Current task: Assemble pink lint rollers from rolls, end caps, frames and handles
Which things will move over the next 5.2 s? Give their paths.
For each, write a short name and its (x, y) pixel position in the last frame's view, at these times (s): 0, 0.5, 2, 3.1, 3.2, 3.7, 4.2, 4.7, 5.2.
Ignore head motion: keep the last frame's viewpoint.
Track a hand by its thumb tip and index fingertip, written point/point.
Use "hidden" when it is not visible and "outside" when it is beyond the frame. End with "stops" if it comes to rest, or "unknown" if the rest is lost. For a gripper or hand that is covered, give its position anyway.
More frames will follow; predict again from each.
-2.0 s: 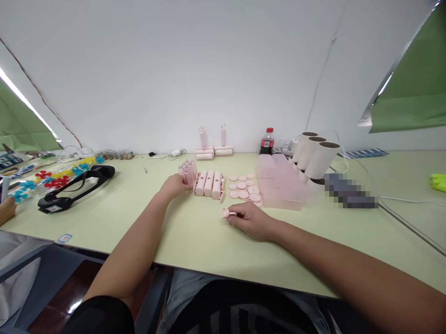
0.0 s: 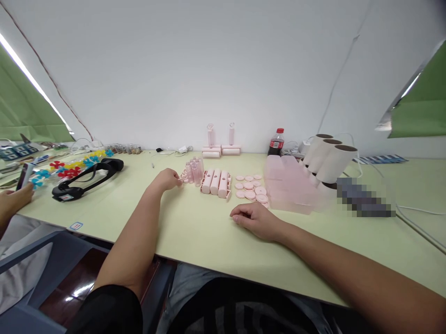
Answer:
right hand: (234, 219)/(232, 222) (234, 220)/(232, 223) (234, 221)/(232, 224) (230, 221)/(227, 224) (230, 220)/(227, 223) (227, 219)/(223, 221) (228, 222)/(222, 222) (228, 219)/(224, 220) (229, 220)/(225, 220)

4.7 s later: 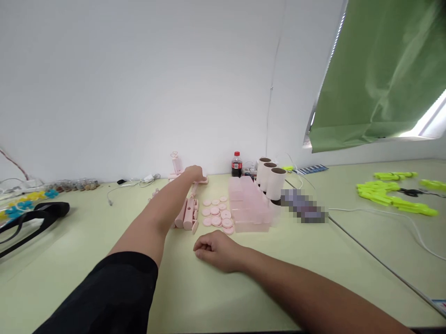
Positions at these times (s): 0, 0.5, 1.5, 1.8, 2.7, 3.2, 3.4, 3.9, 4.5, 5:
pink roller frame: (203, 177) (202, 177) (204, 205) (195, 195) (202, 200) (207, 208) (206, 210) (200, 220) (192, 228) (193, 224)
white adhesive roll: hidden hidden (212, 197) (201, 185) (209, 190) (216, 200) (219, 209) (213, 226) (208, 228) (210, 226)
translucent pink roller cover: (203, 182) (203, 182) (221, 186) (233, 189) (233, 186) (231, 184) (231, 184) (231, 184) hidden hidden
clear pink handle: hidden hidden (191, 211) (185, 205) (191, 208) (195, 215) (192, 216) (189, 243) (184, 248) hidden
left hand: (206, 179)/(200, 173) (199, 182)/(196, 179) (190, 216)/(189, 211) (185, 208)/(183, 206) (190, 213)/(188, 209) (196, 218)/(194, 210) (203, 218)/(200, 197) (204, 232)/(201, 216) (201, 238)/(188, 225) (203, 238)/(185, 230)
right hand: (197, 254)/(193, 256) (198, 254)/(195, 255) (218, 192)/(220, 171) (235, 194)/(236, 182) (233, 195)/(235, 193) (209, 209)/(212, 200) (211, 220)/(215, 203) (207, 238)/(207, 217) (205, 243)/(202, 220) (207, 245)/(205, 218)

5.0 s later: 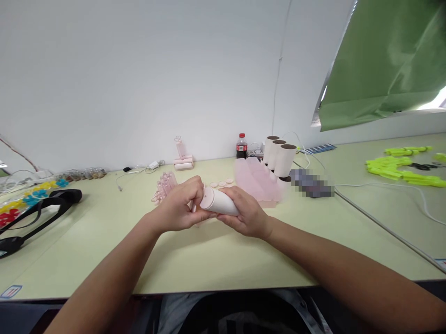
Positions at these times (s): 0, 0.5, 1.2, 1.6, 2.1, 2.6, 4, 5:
pink roller frame: (204, 201) (217, 221) (219, 224) stops
white adhesive roll: (221, 202) (239, 187) (228, 194) (223, 201) (224, 199) (230, 191) (202, 183) (276, 121)
round pink end cap: (208, 197) (234, 171) (216, 184) (208, 195) (205, 195) (204, 194) hidden hidden
round pink end cap: hidden hidden hidden hidden hidden (239, 209) (222, 171) hidden
left hand: (215, 213)/(197, 206) (217, 195)/(210, 200) (208, 183)/(208, 182) (214, 204)/(210, 192) (213, 201)/(206, 190) (209, 182)/(206, 179) (198, 177)/(195, 182) (211, 184)/(212, 188)
right hand: (219, 219)/(216, 195) (234, 195)/(234, 182) (224, 206)/(222, 189) (220, 210)/(215, 197) (221, 206)/(219, 196) (228, 189)/(229, 190) (221, 168)/(219, 167) (280, 113)/(295, 83)

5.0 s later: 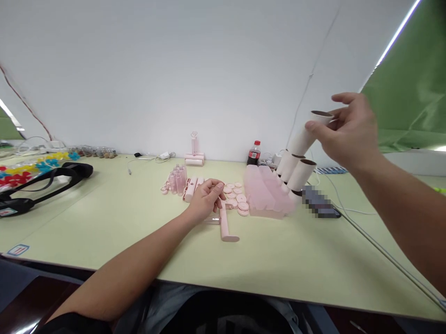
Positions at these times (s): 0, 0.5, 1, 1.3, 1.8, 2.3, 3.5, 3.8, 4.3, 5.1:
pink roller frame: (225, 225) (225, 225) (225, 225) (225, 225) (225, 225) (224, 223) (244, 218) (245, 225) (246, 220) (212, 170)
white adhesive roll: (309, 134) (309, 134) (302, 139) stops
clear pink handle: (213, 221) (213, 221) (213, 221) (213, 221) (213, 221) (211, 219) (230, 216) (231, 220) (234, 218) (238, 235)
left hand: (225, 183)/(224, 188) (222, 184)/(218, 191) (223, 185)/(219, 192) (223, 186)/(220, 192) (224, 186)/(221, 193) (219, 214)/(218, 217) (240, 225)/(233, 216) (242, 228)/(240, 222) (247, 225)/(237, 220) (252, 251)/(230, 236)
right hand: (307, 127)/(328, 101) (306, 128)/(323, 109) (299, 133)/(315, 117) (298, 133)/(315, 118) (298, 132)/(314, 117) (317, 119)/(330, 103) (242, 214)/(238, 225) (243, 221)/(237, 232) (246, 216)/(243, 241) (218, 171)/(225, 181)

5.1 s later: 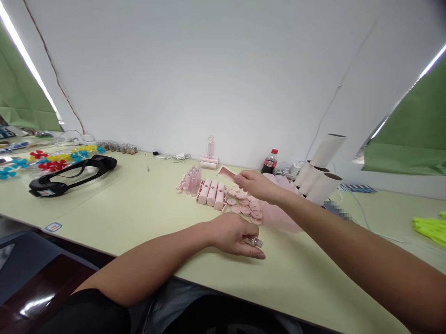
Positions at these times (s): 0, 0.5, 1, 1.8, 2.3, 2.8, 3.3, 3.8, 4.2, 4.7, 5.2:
pink roller frame: (229, 173) (213, 180) (211, 184) stops
clear pink handle: (253, 242) (256, 246) (256, 244) (235, 192) (236, 197) (229, 190) (175, 159) (191, 184) stops
pink handle plug with hanging loop: hidden hidden hidden (247, 204) (244, 214) (238, 206) (226, 244) (227, 235) (226, 236) (221, 234) (187, 211)
left hand: (265, 261)/(242, 243) (266, 266)/(246, 246) (267, 263)/(250, 245) (234, 185)/(231, 185) (237, 185)/(233, 199) (225, 170)/(228, 189) (170, 146)/(174, 162) (187, 194)/(182, 195) (187, 197)/(183, 201) (215, 214)/(207, 222) (189, 214)/(186, 217)
right hand: (234, 175)/(240, 186) (216, 181)/(219, 182) (219, 175)/(220, 178) (248, 203)/(246, 217) (245, 218)/(246, 236) (239, 209)/(242, 228) (223, 255)/(239, 257) (223, 242)/(237, 246) (222, 243)/(235, 246) (220, 241)/(228, 243) (220, 241)/(220, 236)

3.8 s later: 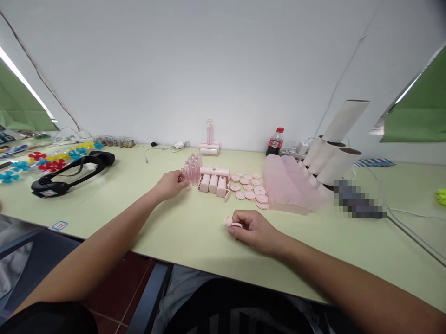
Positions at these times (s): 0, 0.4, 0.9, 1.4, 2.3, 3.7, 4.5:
pink handle plug with hanging loop: (231, 223) (230, 223) (225, 222) (190, 201) hidden hidden hidden
pink lint roller with handle: (209, 148) (209, 148) (209, 148) (209, 148) (209, 148) (213, 139) (243, 178)
translucent pink roller cover: (209, 152) (209, 152) (209, 152) (209, 152) (209, 152) (213, 146) (256, 178)
left hand: (188, 184)/(183, 185) (189, 187)/(186, 191) (217, 202)/(210, 211) (192, 204)/(189, 207) (181, 140)/(175, 137) (206, 128)/(205, 129) (227, 181)/(231, 173)
right hand: (228, 230)/(242, 232) (227, 231)/(240, 232) (224, 229)/(233, 230) (225, 228)/(225, 224) (223, 229)/(222, 227) (226, 224)/(220, 221) (256, 187)/(257, 184)

